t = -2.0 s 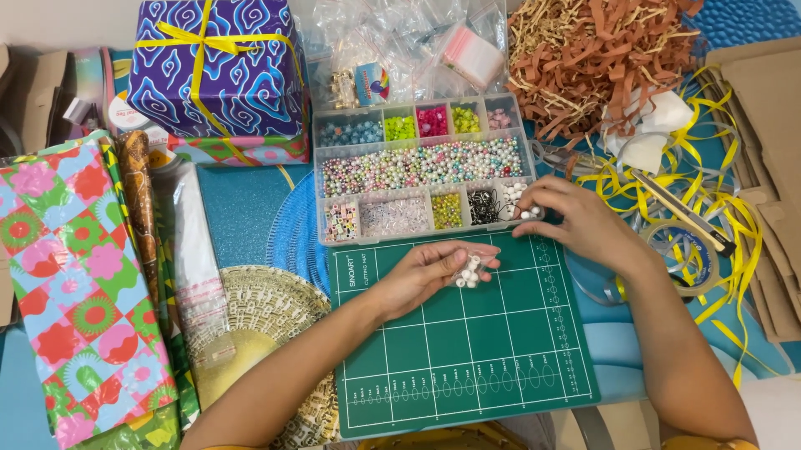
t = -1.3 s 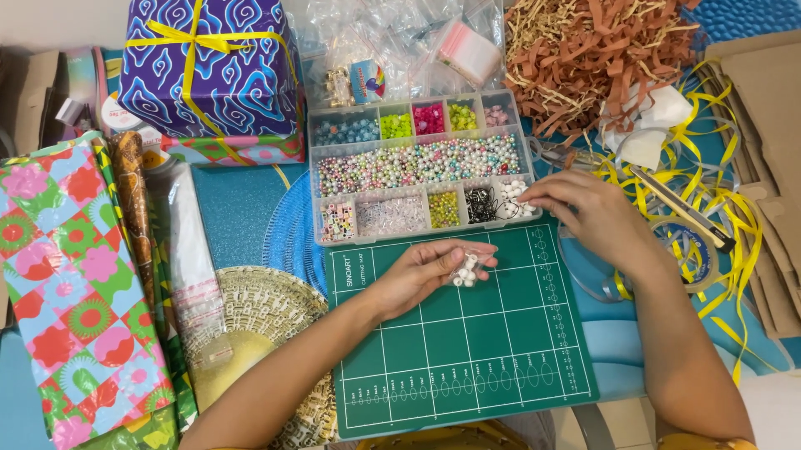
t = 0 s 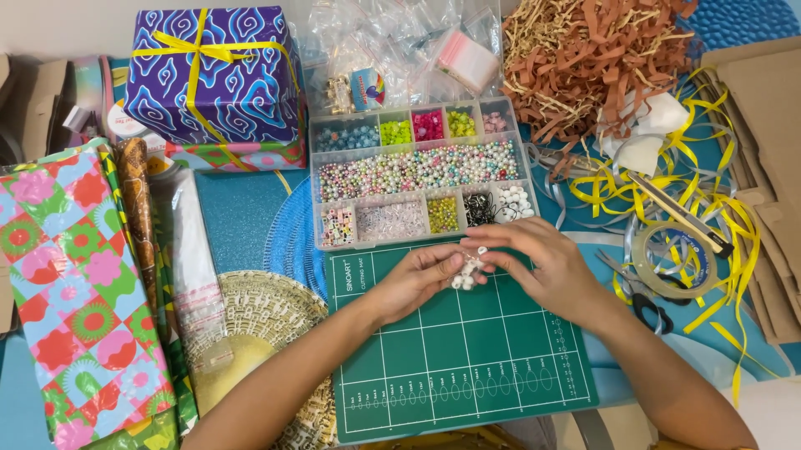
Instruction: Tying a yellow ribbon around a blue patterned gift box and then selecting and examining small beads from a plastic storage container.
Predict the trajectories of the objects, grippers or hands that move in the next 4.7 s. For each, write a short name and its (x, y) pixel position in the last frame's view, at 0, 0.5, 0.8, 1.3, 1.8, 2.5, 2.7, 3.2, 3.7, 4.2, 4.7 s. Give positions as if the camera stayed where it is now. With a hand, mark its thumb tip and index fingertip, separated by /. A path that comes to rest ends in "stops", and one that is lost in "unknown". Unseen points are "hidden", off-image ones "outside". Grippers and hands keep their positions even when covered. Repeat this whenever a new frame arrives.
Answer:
right hand: (486, 254)/(471, 229) (522, 217)/(507, 190) (527, 229)/(518, 217) (518, 234)/(515, 220) (527, 220)/(521, 215) (528, 231)/(520, 227) (530, 230)/(523, 226) (533, 229)/(523, 223) (532, 230)/(526, 223) (540, 227)/(530, 221) (544, 231)/(529, 222)

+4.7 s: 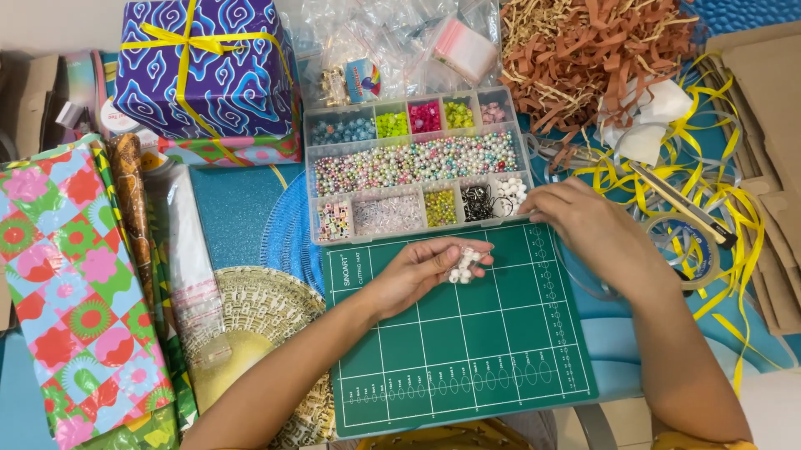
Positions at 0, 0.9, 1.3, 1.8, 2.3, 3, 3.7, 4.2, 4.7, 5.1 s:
small clear bag of white beads: (463, 265) (467, 264) (468, 263) (467, 263) (464, 263) (473, 249) (476, 257) (476, 267) (520, 228) (521, 223)
left hand: (459, 254)/(488, 245) (463, 253)/(484, 245) (466, 253)/(484, 241) (461, 248)/(483, 240) (456, 248)/(479, 241) (476, 269)/(484, 250) (477, 268)/(482, 256) (480, 266)/(485, 257) (484, 290)/(491, 282) (489, 291)/(495, 282)
right hand: (542, 222)/(527, 213) (483, 249)/(473, 235) (484, 253)/(468, 230) (482, 252)/(467, 237) (475, 267)/(469, 252) (487, 246)/(488, 239) (486, 246)/(484, 244) (483, 257)/(483, 234) (532, 220)/(527, 217) (530, 222)/(527, 205)

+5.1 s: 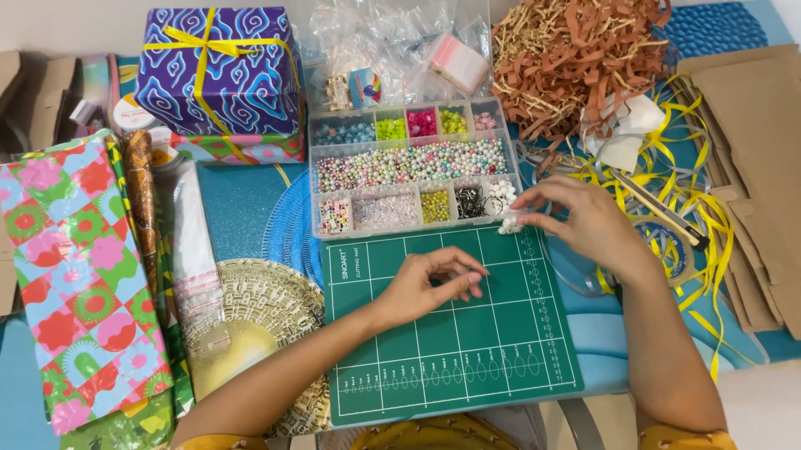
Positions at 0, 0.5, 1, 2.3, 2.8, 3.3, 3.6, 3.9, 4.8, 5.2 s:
left hand: (481, 283)/(487, 275) (408, 89)/(414, 83) (441, 79)/(437, 75) (457, 280)/(446, 280) (453, 279)/(451, 284) (444, 269)/(464, 273) (446, 274)/(464, 267) (444, 272)/(463, 266) (438, 266)/(461, 263) (435, 261)/(463, 261)
right hand: (519, 220)/(516, 204) (535, 198)/(535, 174) (524, 200)/(522, 188) (463, 281)/(456, 258) (461, 288)/(458, 277) (457, 279)/(456, 277) (455, 278)/(454, 275) (446, 288)/(443, 290) (449, 278)/(455, 281) (463, 177)/(447, 175)

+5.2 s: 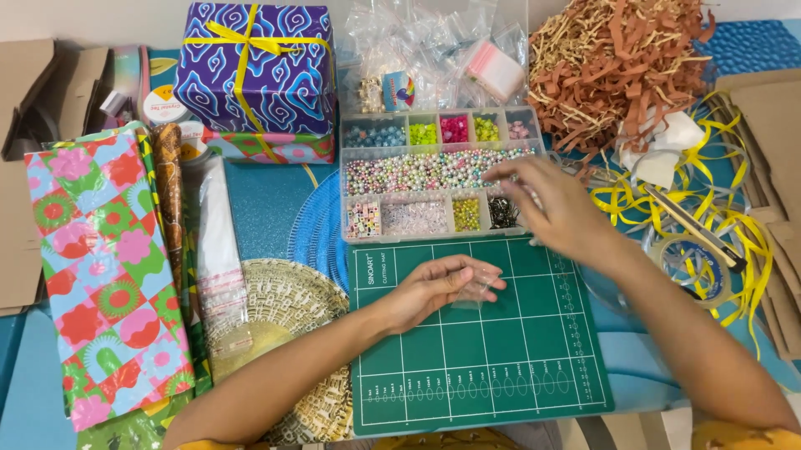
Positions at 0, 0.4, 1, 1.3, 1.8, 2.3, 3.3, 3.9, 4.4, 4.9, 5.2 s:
right hand: (504, 184)/(487, 181) (478, 140)/(454, 141) (449, 142)/(449, 143) (453, 139)/(452, 144) (450, 139)/(449, 138) (455, 144)/(450, 139) (444, 127)/(443, 124) (413, 124)/(420, 114) (459, 111)/(460, 108) (483, 240)/(475, 227) (489, 258)/(481, 249)

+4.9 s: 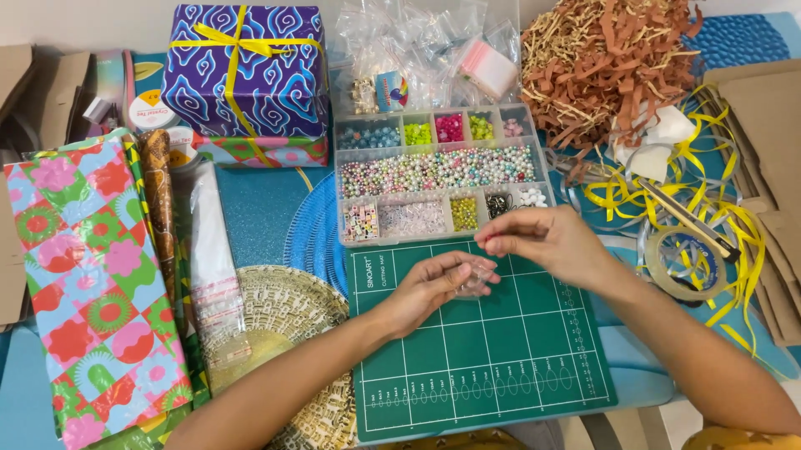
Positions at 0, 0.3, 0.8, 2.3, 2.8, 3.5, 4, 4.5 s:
right hand: (488, 242)/(478, 228) (494, 259)/(485, 250) (498, 258)/(492, 252) (511, 260)/(492, 254) (499, 264)/(489, 254) (502, 263)/(485, 250) (504, 256)/(490, 248) (497, 262)/(481, 249)

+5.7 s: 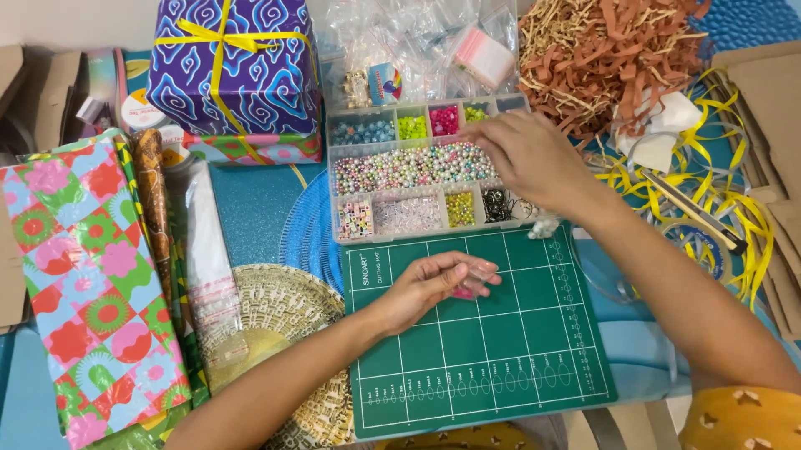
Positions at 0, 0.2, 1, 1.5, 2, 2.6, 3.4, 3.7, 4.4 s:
right hand: (475, 143)/(464, 138) (443, 129)/(449, 124) (440, 129)/(443, 131) (445, 128)/(445, 134) (456, 135)/(448, 135) (459, 150)/(456, 143) (499, 255)/(481, 243) (495, 256)/(485, 231) (494, 259)/(485, 235)

